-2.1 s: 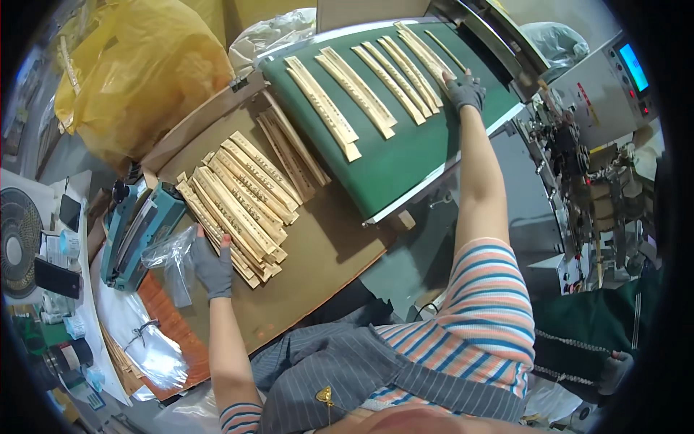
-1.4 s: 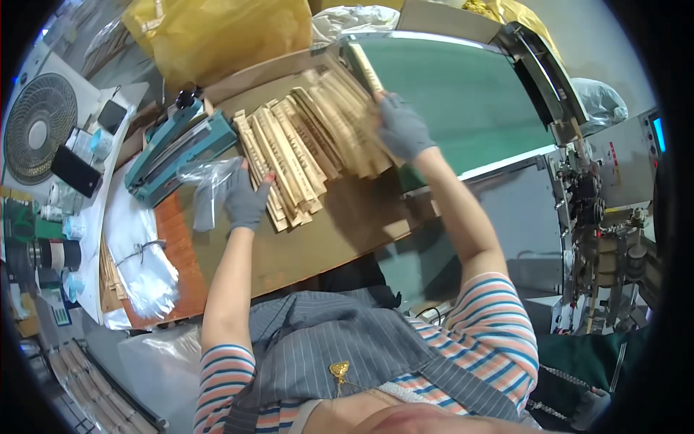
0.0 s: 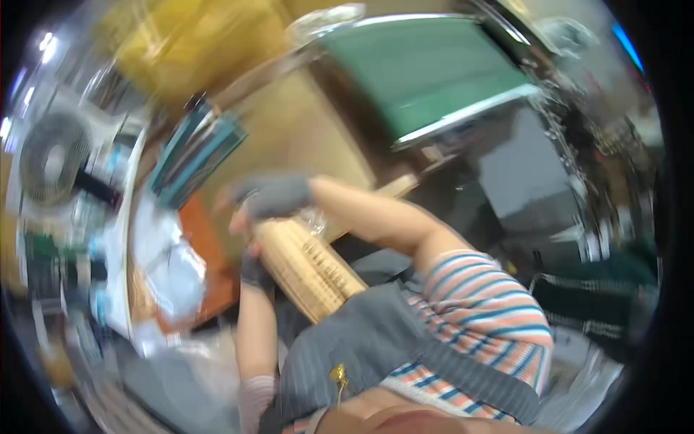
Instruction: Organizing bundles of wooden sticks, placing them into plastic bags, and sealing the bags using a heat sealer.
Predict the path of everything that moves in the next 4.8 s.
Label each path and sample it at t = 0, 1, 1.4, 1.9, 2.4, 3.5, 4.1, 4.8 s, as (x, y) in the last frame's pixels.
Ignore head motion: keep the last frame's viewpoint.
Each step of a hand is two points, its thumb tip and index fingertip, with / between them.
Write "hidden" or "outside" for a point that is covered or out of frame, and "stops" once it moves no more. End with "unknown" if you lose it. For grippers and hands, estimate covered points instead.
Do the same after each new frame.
bundle of paper-wrapped wooden sticks: (309, 269) (300, 252) (235, 153) (274, 158) (254, 214) (222, 200) (228, 211) (229, 223)
small clear plastic bag: (307, 221) (289, 246) (239, 155) (277, 153) (246, 209) (218, 196) (226, 209) (229, 223)
left hand: (258, 246)/(273, 218) (297, 257)/(286, 263) (195, 171)/(197, 168) (197, 146)/(206, 142) (239, 194)/(236, 181) (204, 184)/(204, 179) (232, 242)/(228, 241) (199, 239)/(205, 240)
right hand: (245, 229)/(228, 217) (308, 233)/(314, 225) (258, 133)/(250, 110) (279, 100)/(278, 88) (214, 141)/(224, 134) (204, 116)/(214, 103) (272, 219)/(271, 199) (279, 217)/(280, 209)

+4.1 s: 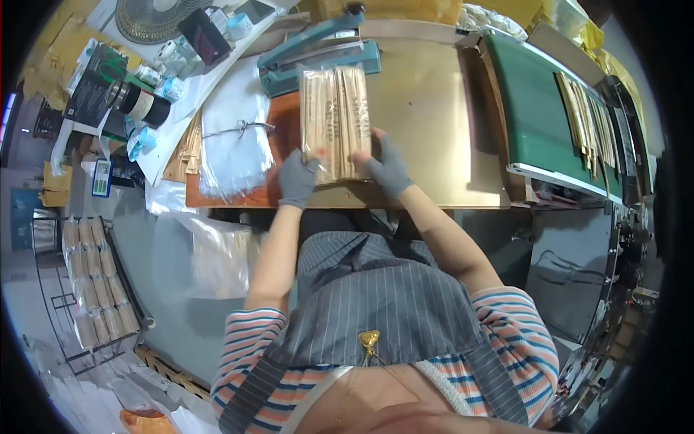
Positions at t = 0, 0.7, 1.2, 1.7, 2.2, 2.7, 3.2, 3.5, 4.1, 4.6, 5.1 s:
bundle of paper-wrapped wooden sticks: (335, 123) (323, 131) stops
small clear plastic bag: (335, 119) (323, 131) stops
small clear plastic bag: hidden (299, 135) (366, 137) (340, 126) (337, 129) (341, 123) (332, 120) (330, 119) (334, 120) (327, 123) (329, 127)
left hand: (318, 152)/(312, 149) (295, 129)/(299, 135) (313, 118)/(338, 104) (383, 125)/(360, 107) (380, 129)/(359, 110) (386, 130)/(361, 107) (376, 121)/(354, 102) (375, 120)/(351, 101) (378, 121)/(356, 102) (377, 128)/(356, 108) (375, 135)/(358, 113)
right hand: (369, 154)/(377, 137) (383, 157)/(385, 151) (398, 148)/(409, 134) (515, 151)/(530, 139) (552, 112)/(554, 121) (565, 154)/(579, 165) (556, 142)/(569, 153) (555, 140)/(567, 152) (557, 142)/(570, 157) (554, 142)/(571, 155) (591, 132)/(606, 149)

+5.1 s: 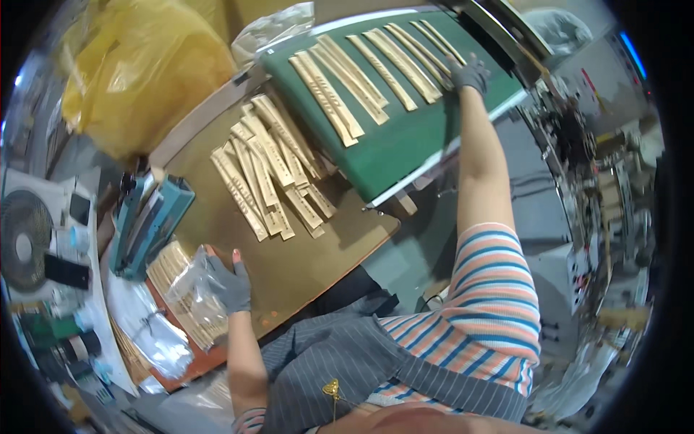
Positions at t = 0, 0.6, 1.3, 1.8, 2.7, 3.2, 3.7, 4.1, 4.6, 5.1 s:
bundle of paper-wrapped wooden sticks: (271, 168) (268, 173) (188, 238) (213, 348) (285, 354) (216, 315) (220, 354) (174, 385) (177, 268) (180, 271)
small clear plastic bag: (194, 281) (220, 215) (168, 255) (185, 296) (274, 337) (222, 262) (220, 293) (180, 338) (184, 254) (189, 262)
left hand: (234, 254)/(206, 246) (250, 156)/(225, 168) (206, 227)/(193, 200) (255, 325)/(233, 280) (316, 380)/(299, 379) (170, 275)/(171, 269) (163, 302)/(165, 281) (163, 343)/(133, 309) (165, 249)/(165, 247) (164, 250)/(169, 247)
right hand: (447, 56)/(476, 56) (253, 140)/(280, 107) (212, 211)/(207, 198) (210, 341)/(185, 255) (320, 343)/(307, 341) (218, 226)/(225, 200) (237, 226)/(234, 198) (138, 275)/(154, 271) (103, 175)/(114, 162) (157, 165)/(164, 159)

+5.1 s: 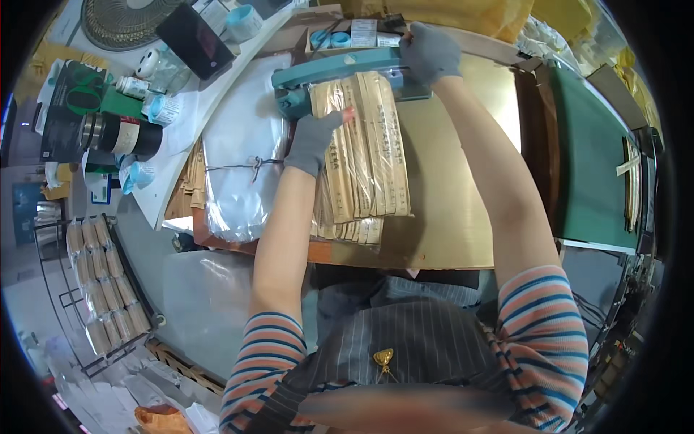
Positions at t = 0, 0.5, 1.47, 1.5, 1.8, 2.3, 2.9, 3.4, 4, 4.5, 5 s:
bundle of paper-wrapped wooden sticks: (349, 228) (325, 188) (190, 315) (212, 316) (265, 339) (279, 306) hidden hidden hidden hidden hidden
small clear plastic bag: (349, 228) (325, 188) (190, 315) (212, 316) (265, 339) (279, 306) hidden hidden hidden hidden hidden
bundle of paper-wrapped wooden sticks: (363, 146) (241, 168) (201, 308) (223, 309) (277, 344) (291, 305) hidden hidden hidden hidden hidden
small clear plastic bag: (363, 143) (241, 168) (201, 308) (223, 309) (277, 344) (291, 305) hidden hidden hidden hidden hidden
large clear plastic sack: (209, 291) (209, 291) (232, 316) (233, 318) (251, 339) (260, 324) (224, 339) (247, 300) (238, 297) (242, 330) (221, 321)
left hand: (352, 112)/(346, 112) (197, 145)/(208, 137) (202, 325)/(213, 326) (209, 331)/(220, 333) (231, 365)/(243, 366) (248, 363)/(261, 367) (198, 359)/(212, 367) (190, 326)/(176, 316) (207, 300)/(207, 301) (266, 336)/(244, 333) (180, 304)/(184, 308)
right hand: (408, 36)/(414, 38) (336, 160)/(374, 113) (206, 295)/(186, 280) (229, 293)/(210, 282) (280, 328)/(259, 322) (283, 288)/(278, 272) (239, 293)/(238, 287) (259, 293)/(249, 272) (386, 185)/(382, 174) (275, 312)/(262, 314) (265, 314)/(259, 312)

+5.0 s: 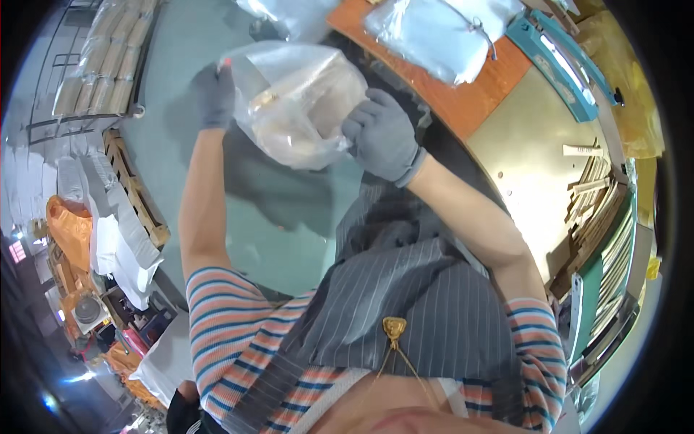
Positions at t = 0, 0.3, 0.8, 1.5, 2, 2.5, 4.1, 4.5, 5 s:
bundle of paper-wrapped wooden sticks: (592, 201) (592, 201) (592, 201) (592, 201) (590, 191) (573, 179) (511, 221) (537, 281) (568, 264)
small clear plastic bag: hidden hidden hidden hidden hidden hidden (576, 163) (614, 248) (583, 275)
large clear plastic sack: (298, 104) (296, 102) (332, 112) (356, 89) stops
left hand: (231, 64)/(225, 75) (237, 61)/(227, 68) (306, 33)/(302, 49) (574, 148)/(571, 128) (596, 173)/(581, 144) (581, 154)/(572, 153) (525, 101)/(514, 97) (572, 191)/(564, 172) (557, 201)/(555, 192)
right hand: (352, 139)/(353, 130) (351, 136)/(353, 122) (417, 141)/(424, 111) (609, 292)/(603, 309) (603, 178)/(610, 198) (588, 167)/(577, 154) (536, 143)/(527, 121) (576, 188)/(572, 162) (563, 217)/(570, 216)

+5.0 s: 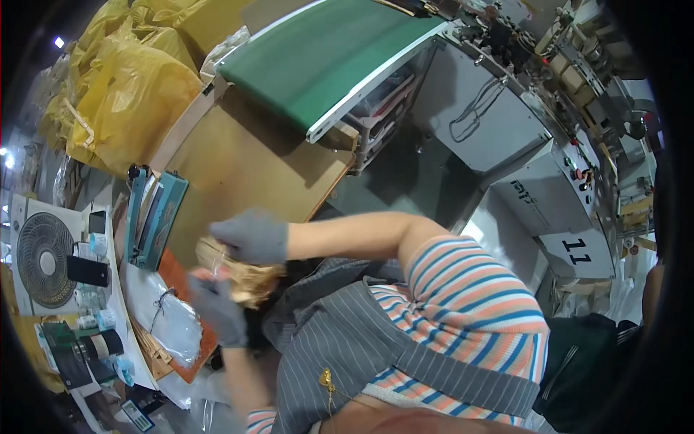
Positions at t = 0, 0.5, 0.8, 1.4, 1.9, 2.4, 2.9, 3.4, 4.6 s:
bundle of paper-wrapped wooden sticks: (241, 273) (167, 235) (152, 260) (191, 246) (180, 257) (185, 291) stops
small clear plastic bag: (230, 269) (160, 237) (144, 266) (184, 242) (179, 256) (185, 291) stops
teal heat sealer: (154, 217) (154, 217) (154, 217) (139, 229) (137, 231) (150, 221) stops
single paper sleeve of chopsticks: hidden hidden hidden hidden hidden hidden (302, 34) (202, 212) (235, 261)
left hand: (219, 273)/(213, 283) (134, 236)/(136, 232) (130, 246)/(137, 238) (181, 234)/(181, 230) (157, 251)/(165, 246) (153, 290)/(145, 295) (191, 234)/(188, 228) (210, 222)/(226, 218) (243, 287)/(258, 287)
right hand: (230, 253)/(227, 240) (174, 166)/(174, 159) (158, 174)/(153, 160) (126, 179)/(133, 169) (148, 193)/(148, 188) (251, 73)/(254, 68) (323, 56)/(320, 69) (266, 92)/(269, 89) (204, 233)/(219, 225)

